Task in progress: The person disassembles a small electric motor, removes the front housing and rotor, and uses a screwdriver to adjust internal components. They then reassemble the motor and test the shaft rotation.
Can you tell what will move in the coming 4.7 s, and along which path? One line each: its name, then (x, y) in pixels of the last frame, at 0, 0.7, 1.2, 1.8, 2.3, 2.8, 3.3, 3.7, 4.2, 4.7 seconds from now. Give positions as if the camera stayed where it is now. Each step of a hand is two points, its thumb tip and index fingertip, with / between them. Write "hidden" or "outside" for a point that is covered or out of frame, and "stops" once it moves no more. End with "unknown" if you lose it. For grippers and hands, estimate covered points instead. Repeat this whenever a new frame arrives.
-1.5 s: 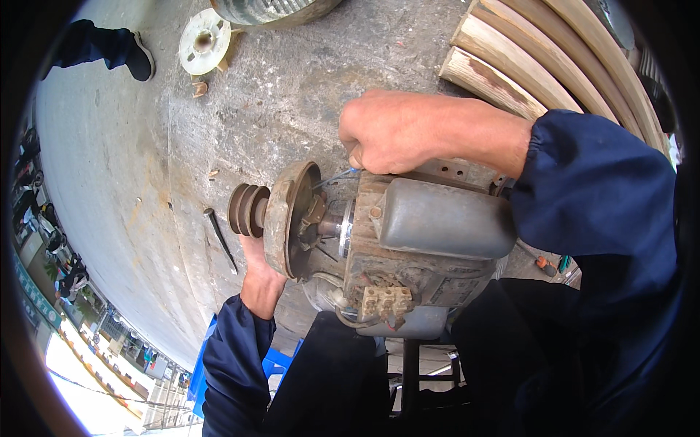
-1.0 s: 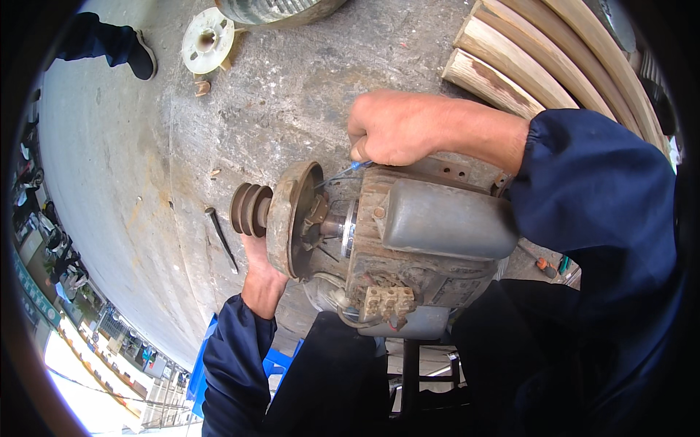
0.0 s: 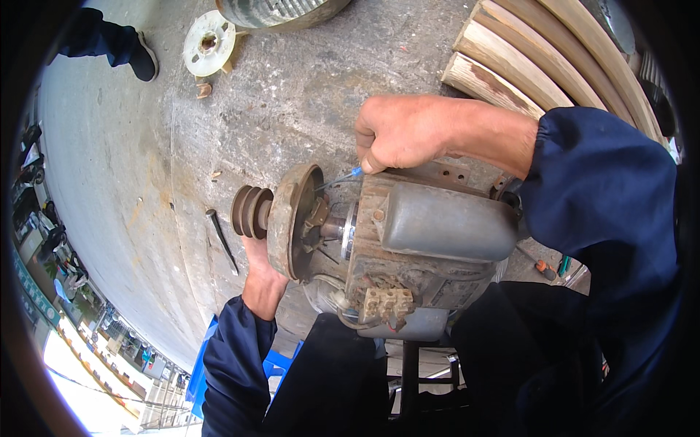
right hand: (371, 168)/(375, 158) (373, 162)/(375, 159) (372, 165)/(378, 162) (376, 161)/(381, 162) (372, 152)/(376, 154) (372, 166)/(378, 160) (372, 167)/(377, 159) (371, 161)/(377, 153) (371, 157)/(382, 158) (375, 155)/(381, 151)

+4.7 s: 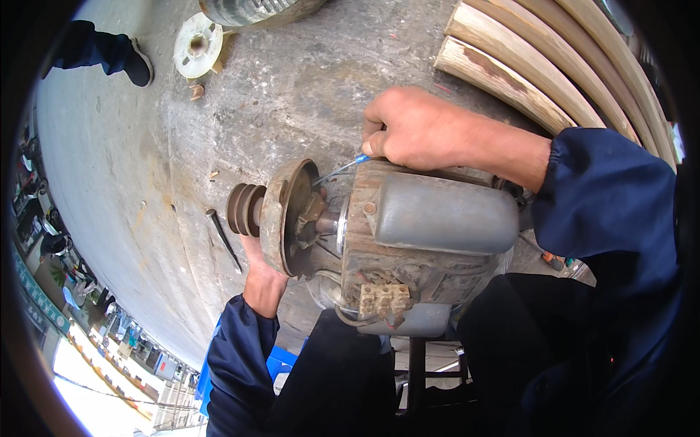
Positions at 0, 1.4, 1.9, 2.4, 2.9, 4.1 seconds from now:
right hand: (368, 146)/(376, 142) (364, 145)/(372, 142) (357, 153)/(365, 149) (385, 156)/(380, 149) (382, 141)/(372, 138) (383, 145)/(375, 140)

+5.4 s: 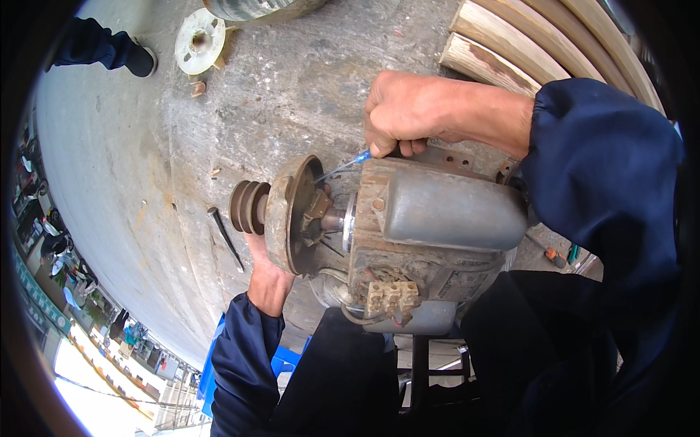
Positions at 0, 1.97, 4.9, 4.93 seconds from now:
grey electric motor body: (428, 244) (399, 239) (365, 100) (365, 100)
round metal motor end housing with pulley: (291, 214) (292, 211) (382, 195) (383, 195)
left hand: (240, 199)/(299, 175) (252, 171)/(269, 156) (308, 189)/(323, 179) (309, 188)/(323, 180)
right hand: (381, 149)/(380, 148) (533, 231)/(527, 224) (431, 152)/(416, 146) (430, 152)/(415, 147)

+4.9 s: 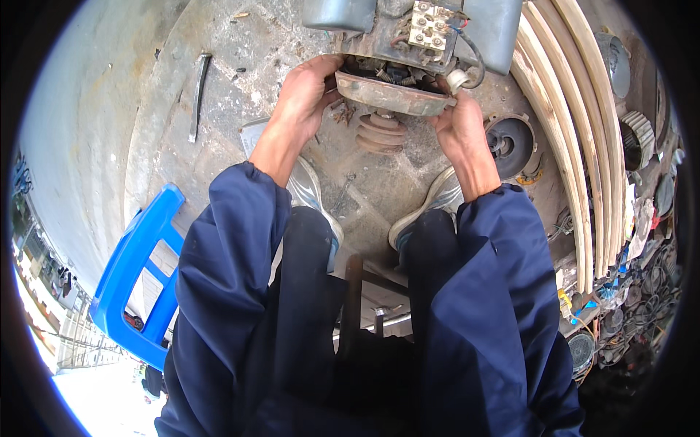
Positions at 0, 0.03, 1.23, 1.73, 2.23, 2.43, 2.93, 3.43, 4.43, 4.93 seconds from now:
round metal motor end housing with pulley: (393, 96) (393, 96) (393, 94) (396, 95) (393, 96) (393, 96) (396, 81) (403, 81) (399, 82) (410, 80)
left hand: (335, 58)/(350, 60) (336, 58)/(350, 59) (338, 59)/(350, 57) (351, 54)/(367, 52) (317, 60)/(357, 61) (326, 57)/(363, 53) (326, 42)/(360, 36) (345, 48)/(366, 40) (361, 65)/(346, 53) (346, 63)/(348, 56)
right hand: (447, 83)/(434, 76) (447, 83)/(432, 76) (449, 78)/(438, 67) (453, 79)/(442, 73) (461, 103)/(424, 93) (453, 106)/(421, 92) (450, 94)/(425, 83) (444, 86)/(426, 75) (460, 89)/(452, 78) (456, 97)/(458, 84)

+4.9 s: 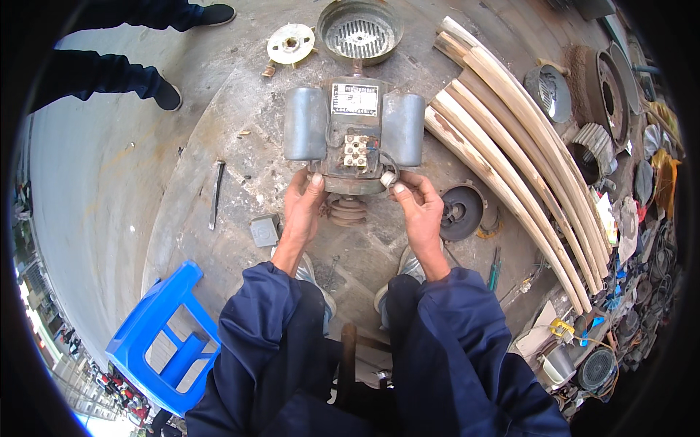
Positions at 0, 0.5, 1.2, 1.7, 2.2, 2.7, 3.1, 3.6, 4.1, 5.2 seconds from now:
grey electric motor body: (354, 130) (345, 126) (338, 124) (347, 125) (352, 127) (357, 130) (357, 130) (357, 130) (357, 130) (341, 117)
round metal motor end housing with pulley: (352, 186) (354, 185) (369, 187) (362, 187) (351, 184) (354, 184) (354, 184) (354, 184) (354, 184) (339, 176)
orange-handled screwdriver: hidden hidden (480, 280) (480, 280) (470, 272) (460, 264) (470, 276) (465, 276) (481, 287) hidden
long thin metal bolt: hidden hidden hidden hidden hidden hidden hidden hidden (313, 227) (399, 193)
left hand: (317, 175)/(321, 166) (308, 174)/(312, 164) (294, 170)/(309, 159) (302, 173)/(307, 163) (309, 170)/(313, 164) (289, 196)/(289, 187) (309, 218)/(305, 216) (323, 208)/(318, 199) (336, 262)/(331, 261) (292, 139)/(309, 131)
right hand: (396, 186)/(400, 174) (377, 187)/(397, 169) (377, 189)/(390, 173) (383, 187)/(401, 179) (376, 151)/(382, 131) (463, 255)/(464, 250) (465, 277)/(467, 276) (458, 280)/(461, 279) (414, 267)/(413, 256) (407, 192)/(402, 189)

